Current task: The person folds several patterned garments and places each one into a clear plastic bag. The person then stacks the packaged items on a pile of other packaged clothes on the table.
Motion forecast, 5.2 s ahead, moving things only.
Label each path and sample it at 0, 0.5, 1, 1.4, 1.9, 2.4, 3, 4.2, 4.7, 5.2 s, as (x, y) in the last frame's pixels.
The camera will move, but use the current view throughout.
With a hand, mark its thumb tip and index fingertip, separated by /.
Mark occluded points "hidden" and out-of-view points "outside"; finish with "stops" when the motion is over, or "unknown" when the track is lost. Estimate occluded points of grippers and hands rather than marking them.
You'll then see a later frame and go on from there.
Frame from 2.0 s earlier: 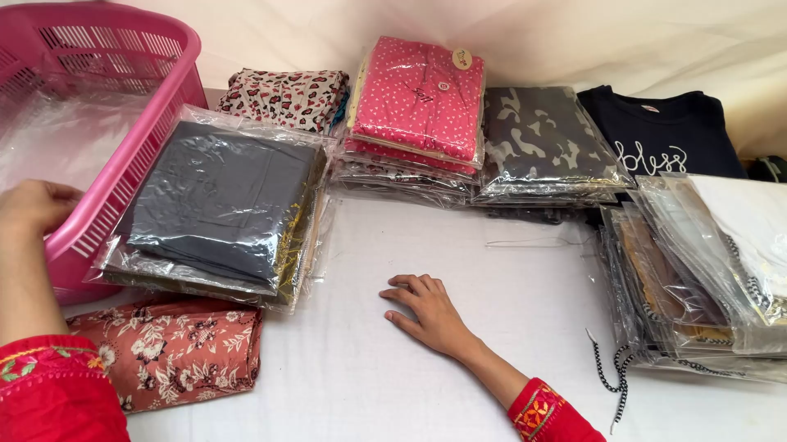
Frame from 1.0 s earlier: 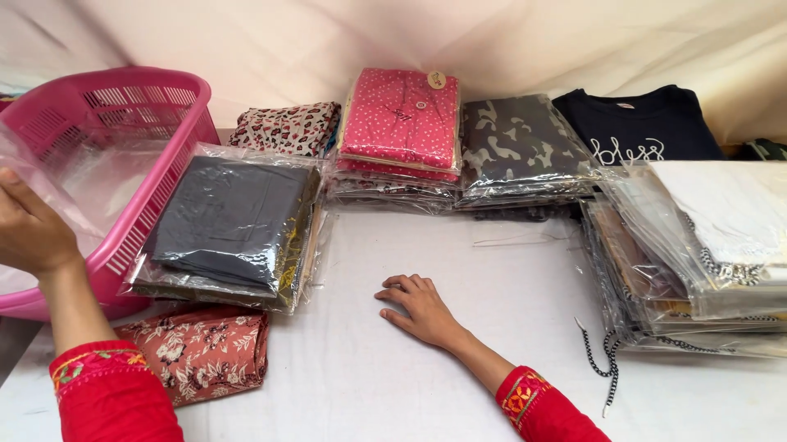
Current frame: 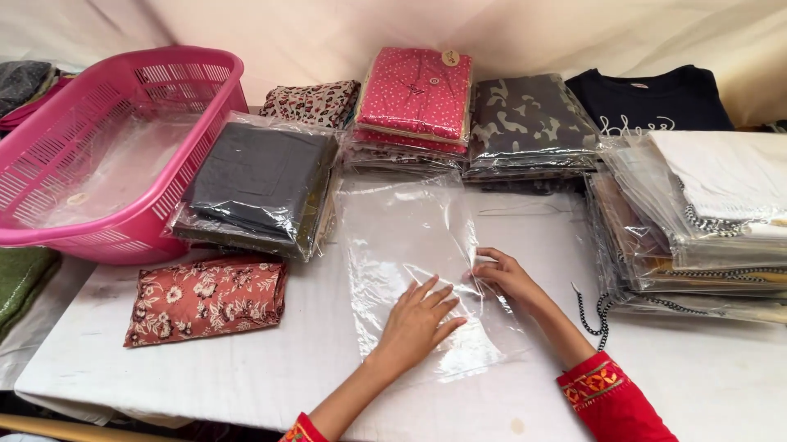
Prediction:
clear plastic bag: (416, 273) (411, 279) (406, 309) (419, 308) (408, 284) stops
white heart-print garment: (310, 103) (310, 103) (310, 103) (310, 103) (296, 105) (301, 119) (296, 118) (451, 251) (451, 251) (448, 202)
left hand: (461, 324)/(453, 298) (468, 351)/(459, 306) (445, 353)/(445, 296) (426, 332)/(429, 283) (315, 120)/(312, 119) (301, 126)/(295, 130) (309, 127)/(306, 129) (397, 241)/(411, 243) (409, 260)/(403, 244) (431, 256)/(437, 204)
right hand: (475, 268)/(472, 251) (451, 292)/(448, 265) (468, 268)/(441, 226) (456, 310)/(449, 271) (450, 302)/(450, 262) (458, 316)/(455, 268) (456, 318)/(455, 270) (531, 238)/(495, 246) (488, 258)/(496, 238) (494, 250)/(480, 229)

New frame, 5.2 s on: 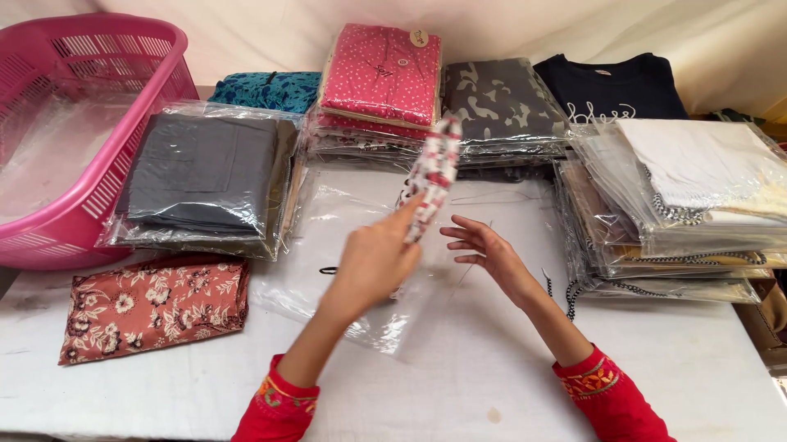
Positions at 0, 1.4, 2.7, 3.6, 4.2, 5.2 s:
clear plastic bag: (338, 264) (363, 266) (359, 261) (360, 260) (364, 261) (371, 264)
white heart-print garment: (428, 190) (466, 262) (496, 310) (471, 278) (445, 294) (442, 296)
left hand: (410, 245)/(416, 192) (422, 265)/(428, 251) (416, 265)/(426, 255) (412, 269)/(428, 248) (405, 277)/(409, 232) (405, 273)/(409, 246)
right hand: (474, 238)/(457, 216) (462, 271)/(475, 229) (522, 329)/(495, 269) (473, 287)/(462, 250) (438, 273)/(437, 227) (401, 318)/(401, 303)

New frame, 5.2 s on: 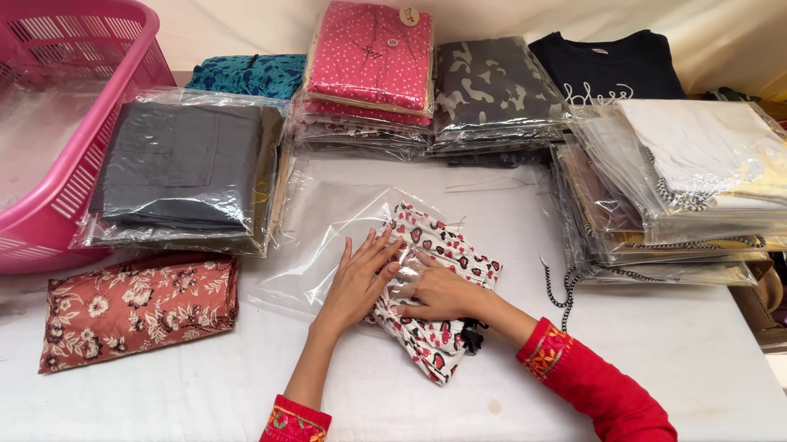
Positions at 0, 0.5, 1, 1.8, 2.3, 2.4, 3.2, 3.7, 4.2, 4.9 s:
clear plastic bag: (363, 258) (362, 265) (361, 267) (394, 283) (391, 283) (390, 281) (391, 277) (388, 268) (421, 269) (419, 263)
white heart-print garment: (437, 289) (419, 280) (418, 280) (432, 286) (384, 262) (381, 260) (381, 261) (363, 251) (397, 235) (401, 236)
left hand: (398, 266)/(401, 238) (423, 291)/(420, 252) (362, 250)/(364, 225) (444, 305)/(443, 262) (454, 327)/(453, 273) (452, 324)/(451, 275) (280, 270)/(293, 250) (298, 245)/(307, 232) (352, 247)/(352, 224) (353, 256)/(307, 223)
right hand: (394, 312)/(394, 296) (396, 319)/(384, 285) (376, 319)/(368, 295) (429, 308)/(422, 293) (382, 308)/(360, 273) (375, 295)/(354, 267) (358, 321)/(332, 280) (366, 250)/(363, 234) (408, 272)/(408, 234) (393, 298)/(381, 260)

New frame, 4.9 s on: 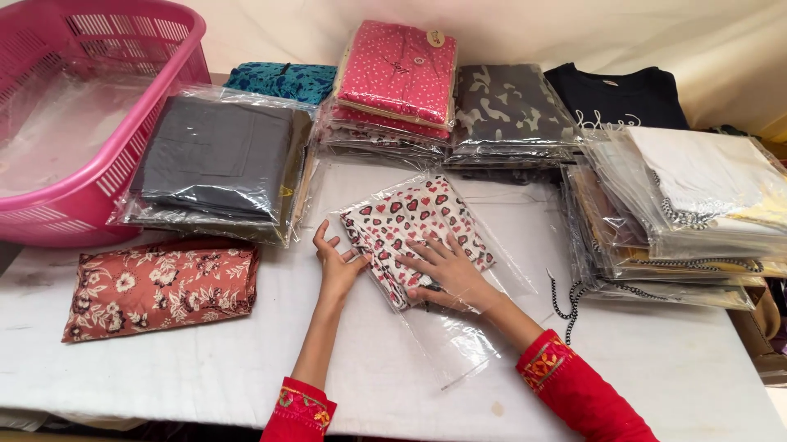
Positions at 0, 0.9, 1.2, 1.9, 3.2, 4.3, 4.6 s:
clear plastic bag: (433, 264) (426, 260) (418, 266) (408, 267) (399, 237) stops
white heart-print garment: (416, 238) (409, 234) (401, 235) (389, 234) (397, 236) stops
left hand: (368, 254)/(327, 220) (370, 253)/(332, 219) (356, 234)/(340, 206) (401, 377)/(395, 309) (358, 301)/(346, 283) (388, 267)/(379, 242) (358, 263)/(322, 241)
right hand: (407, 295)/(397, 258) (432, 275)/(420, 250) (497, 339)/(517, 330) (456, 301)/(440, 268) (475, 248)/(471, 254) (467, 252)/(470, 245) (466, 251)/(469, 245)

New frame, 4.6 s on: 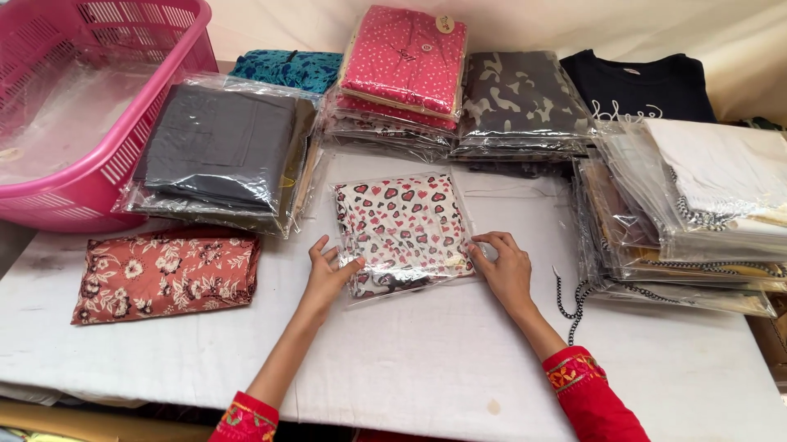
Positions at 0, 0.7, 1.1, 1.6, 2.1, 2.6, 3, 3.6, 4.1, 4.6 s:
clear plastic bag: (403, 236) (397, 142) (421, 257) (423, 266) (438, 256) (436, 255) (440, 256) (433, 212) (406, 63) (410, 45)
white heart-print garment: (403, 235) (397, 142) (421, 257) (423, 263) (438, 254) (436, 253) (440, 253) (433, 211) (406, 63) (410, 45)
left hand: (360, 256)/(326, 232) (415, 225)/(443, 194) (445, 323)/(453, 302) (342, 236)/(324, 215) (359, 252)/(340, 240) (375, 250)/(364, 253) (381, 253)/(372, 238) (366, 225)/(363, 217) (350, 65)/(327, 38) (398, 41)/(387, 11)
right hand: (471, 248)/(475, 242) (488, 238)/(486, 230) (527, 231)/(507, 220) (479, 305)/(510, 273) (518, 264)/(536, 256) (505, 288)/(512, 285) (501, 284)/(509, 274) (488, 255)/(507, 227) (453, 92)/(478, 66) (431, 47)/(450, 9)

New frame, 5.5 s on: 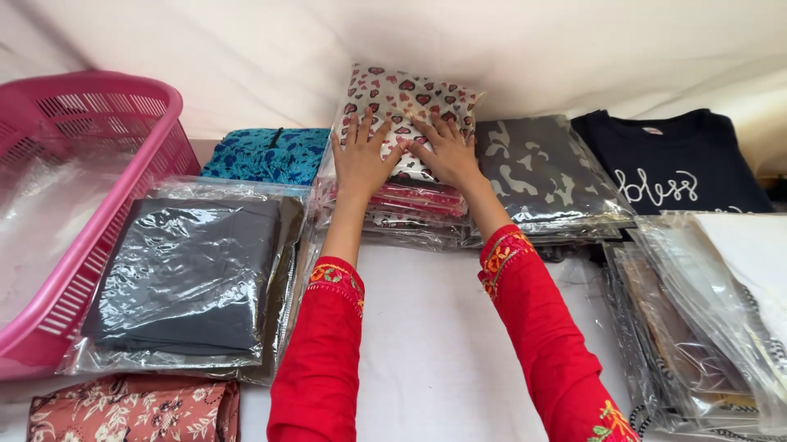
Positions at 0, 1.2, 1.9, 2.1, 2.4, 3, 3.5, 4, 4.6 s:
clear plastic bag: hidden (28, 222) (28, 222) (28, 222) (40, 214) (0, 193) (390, 345) (434, 388) (416, 403)
left hand: (402, 147)/(387, 120) (116, 277)/(131, 247) (70, 270)/(62, 255) (77, 274)/(79, 269) (47, 249)/(58, 252) (23, 249)/(14, 242) (464, 399)/(458, 379) outside/(467, 407) (474, 399)/(454, 349)
right hand: (408, 145)/(415, 120) (373, 358)/(372, 325) (372, 359)/(372, 326) (371, 357)/(371, 325) (372, 354)/(372, 322) (372, 356)/(372, 324) (484, 333)/(462, 294) (506, 398)/(499, 333) (498, 434)/(477, 357)

